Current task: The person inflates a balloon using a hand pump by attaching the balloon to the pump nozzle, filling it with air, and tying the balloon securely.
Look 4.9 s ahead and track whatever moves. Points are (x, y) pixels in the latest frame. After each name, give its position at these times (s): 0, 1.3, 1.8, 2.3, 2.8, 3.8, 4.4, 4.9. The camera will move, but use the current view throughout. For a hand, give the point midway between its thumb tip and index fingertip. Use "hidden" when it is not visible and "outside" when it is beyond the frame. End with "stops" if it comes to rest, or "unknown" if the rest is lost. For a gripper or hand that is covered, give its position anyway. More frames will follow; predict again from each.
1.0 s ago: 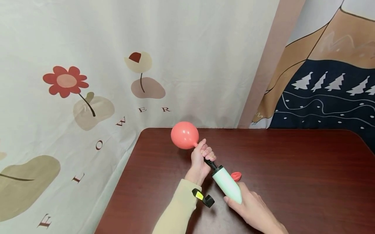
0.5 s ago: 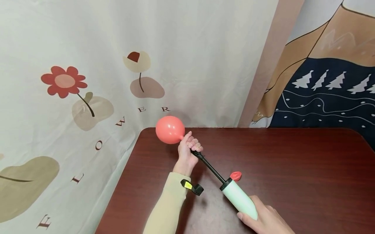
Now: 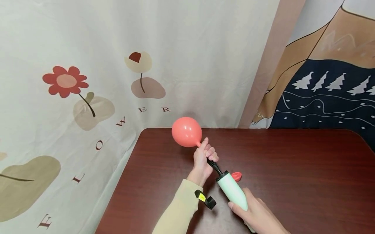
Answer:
inflated red balloon: (186, 132) (183, 127) (174, 129) (176, 133) (182, 135) (192, 136) (214, 139) (222, 144)
mint green hand pump: (229, 186) (227, 182) (232, 188) (255, 179) (282, 172) (292, 171) (297, 175) (297, 175)
left hand: (201, 145) (192, 139) (187, 139) (187, 145) (192, 148) (201, 155) (215, 166) (220, 172)
right hand: (228, 200) (225, 196) (232, 202) (255, 189) (284, 181) (292, 176) (238, 165) (217, 164)

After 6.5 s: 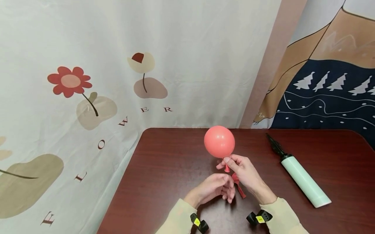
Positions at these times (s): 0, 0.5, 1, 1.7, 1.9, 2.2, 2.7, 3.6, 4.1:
inflated red balloon: (219, 142) (222, 148) (220, 151) (220, 167) (214, 171) (203, 156) (195, 166) (189, 163) (191, 164)
left hand: (226, 184) (219, 180) (230, 165) (226, 169) (219, 168) (216, 165) (212, 168) (207, 160) (214, 162)
right hand: (218, 164) (225, 166) (225, 169) (222, 172) (225, 172) (227, 171) (227, 171) (239, 176) (251, 167)

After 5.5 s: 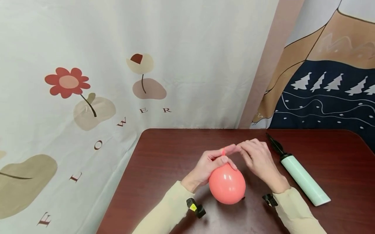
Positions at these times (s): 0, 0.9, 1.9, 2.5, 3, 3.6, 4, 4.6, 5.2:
inflated red balloon: (227, 185) (220, 172) (211, 156) (220, 175) (221, 184) (221, 187) (220, 188) (219, 188) (221, 190)
left hand: (229, 155) (228, 154) (219, 155) (222, 166) (219, 164) (219, 165) (219, 165) (221, 168) (224, 173)
right hand: (233, 151) (231, 165) (226, 172) (225, 164) (229, 159) (223, 163) (222, 165) (225, 168) (226, 175)

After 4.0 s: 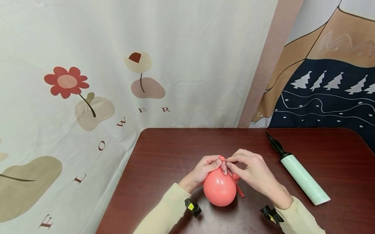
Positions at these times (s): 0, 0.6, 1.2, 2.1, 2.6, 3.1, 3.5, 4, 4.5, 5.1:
inflated red balloon: (220, 189) (219, 189) (221, 191) (222, 192) (222, 191) (224, 185) (228, 182) (231, 184) (229, 180) (226, 177)
left hand: (219, 165) (221, 169) (223, 174) (226, 177) (226, 174) (228, 174) (231, 169) (232, 165) (228, 160) (224, 155)
right hand: (222, 165) (224, 169) (225, 175) (230, 177) (230, 172) (230, 167) (234, 163) (236, 162) (231, 160) (228, 158)

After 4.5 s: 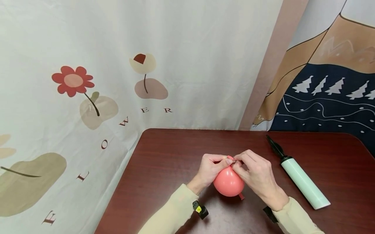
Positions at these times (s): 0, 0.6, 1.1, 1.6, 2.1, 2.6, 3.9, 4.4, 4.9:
inflated red balloon: (229, 181) (226, 178) (225, 179) (218, 175) (220, 179) (223, 179) (223, 177) (223, 178) (225, 172)
left hand: (228, 161) (225, 156) (223, 158) (225, 161) (222, 166) (221, 164) (224, 161) stops
right hand: (232, 161) (229, 159) (230, 159) (227, 161) (223, 162) (223, 162) (225, 162) (229, 164) (232, 159)

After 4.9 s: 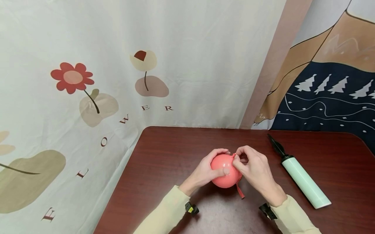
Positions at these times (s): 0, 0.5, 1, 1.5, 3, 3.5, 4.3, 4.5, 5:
inflated red balloon: (226, 171) (220, 169) (215, 163) (200, 156) (183, 140) (180, 136) (178, 148) stops
left hand: (224, 161) (218, 162) (211, 154) (193, 147) (173, 131) (171, 132) (201, 151) (205, 157) (213, 165)
right hand: (233, 158) (237, 156) (233, 154) (240, 159) (244, 166) (245, 166) (248, 169) (246, 172) (235, 189)

